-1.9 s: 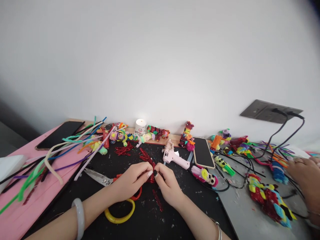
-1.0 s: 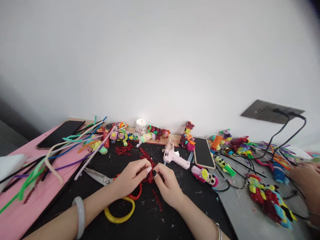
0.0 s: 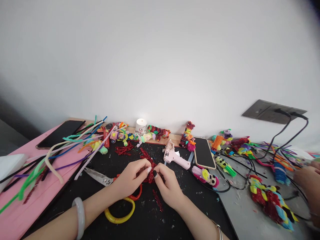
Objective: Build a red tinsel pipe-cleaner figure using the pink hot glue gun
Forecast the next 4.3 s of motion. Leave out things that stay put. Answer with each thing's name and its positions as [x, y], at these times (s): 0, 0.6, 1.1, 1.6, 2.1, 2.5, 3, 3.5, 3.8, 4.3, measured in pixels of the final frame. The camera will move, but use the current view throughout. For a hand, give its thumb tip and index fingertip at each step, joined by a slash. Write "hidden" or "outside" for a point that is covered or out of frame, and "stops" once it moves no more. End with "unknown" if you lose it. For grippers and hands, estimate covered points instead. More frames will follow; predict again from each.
red tinsel pipe-cleaner piece: [151, 173] [151, 174] [147, 167] [152, 167] [151, 168] [151, 170] [152, 173] [152, 174] [152, 174] [151, 172]
left hand: [150, 168]/[148, 175] [150, 168]/[148, 175] [145, 160]/[144, 167] [147, 163]/[147, 169] [146, 163]/[146, 169] [148, 166]/[148, 173] [150, 170]/[149, 177] [150, 170]/[150, 177] [150, 170]/[149, 177] [148, 166]/[148, 172]
right hand: [156, 174]/[156, 180] [156, 174]/[155, 181] [155, 174]/[162, 182] [161, 166]/[166, 179] [161, 166]/[155, 168] [159, 167]/[153, 170] [157, 171]/[155, 179] [157, 172]/[156, 180] [157, 171]/[156, 179] [154, 174]/[154, 181]

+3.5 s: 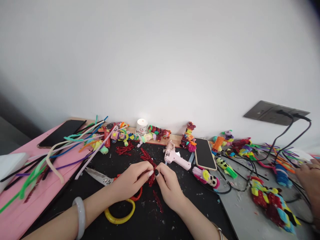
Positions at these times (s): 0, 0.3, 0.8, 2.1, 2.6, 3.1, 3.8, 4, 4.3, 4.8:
red tinsel pipe-cleaner piece: [153, 175] [152, 174] [151, 172] [153, 171] [154, 171] [154, 173] [157, 167] [156, 169] [149, 173] [147, 173]
left hand: [150, 171]/[151, 178] [150, 171]/[149, 178] [149, 166]/[149, 173] [152, 170]/[149, 178] [151, 171]/[149, 178] [151, 172]/[149, 180] [148, 163]/[150, 166] [140, 154]/[142, 153] [138, 152]/[141, 150] [141, 160]/[145, 160]
right hand: [157, 172]/[157, 181] [157, 171]/[157, 179] [154, 174]/[154, 182] [157, 172]/[158, 179] [157, 173]/[158, 179] [157, 174]/[158, 181] [165, 166]/[164, 172] [163, 170]/[163, 176] [156, 180]/[153, 182] [161, 177]/[151, 167]

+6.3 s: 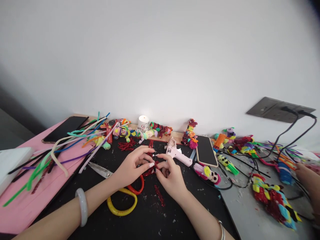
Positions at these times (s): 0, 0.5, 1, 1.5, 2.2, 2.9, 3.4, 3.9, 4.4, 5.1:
left hand: [152, 163]/[155, 152] [145, 155]/[149, 148] [145, 158]/[150, 157] [150, 166]/[155, 172] [152, 163]/[152, 166] [153, 162]/[150, 168] [154, 161]/[148, 167] [152, 160]/[146, 165] stops
right hand: [158, 170]/[157, 157] [169, 163]/[171, 147] [173, 159]/[172, 150] [162, 164]/[157, 161] [165, 161]/[162, 164] [163, 161]/[162, 164] [166, 161]/[164, 166] [166, 160]/[165, 166] [163, 160]/[164, 168] [164, 160]/[163, 163]

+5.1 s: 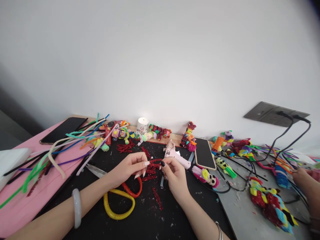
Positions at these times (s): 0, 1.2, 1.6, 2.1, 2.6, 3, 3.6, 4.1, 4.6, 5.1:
red tinsel pipe-cleaner piece: [155, 163] [156, 165] [155, 167] [156, 165] [156, 165] [157, 164] [157, 173] [157, 169] [158, 169] [154, 160]
left hand: [151, 162]/[144, 168] [151, 165]/[146, 171] [151, 167]/[145, 172] [151, 164]/[149, 169] [150, 163]/[150, 166] [153, 164]/[152, 169] [155, 182]/[147, 184] [154, 169]/[152, 173] [154, 171]/[152, 176] [149, 159]/[149, 165]
right hand: [162, 163]/[162, 166] [161, 165]/[156, 171] [161, 164]/[160, 166] [164, 162]/[162, 166] [163, 164]/[161, 166] [163, 163]/[162, 166] [165, 163]/[163, 168] [167, 161]/[165, 166] [167, 161]/[165, 166] [175, 160]/[172, 150]

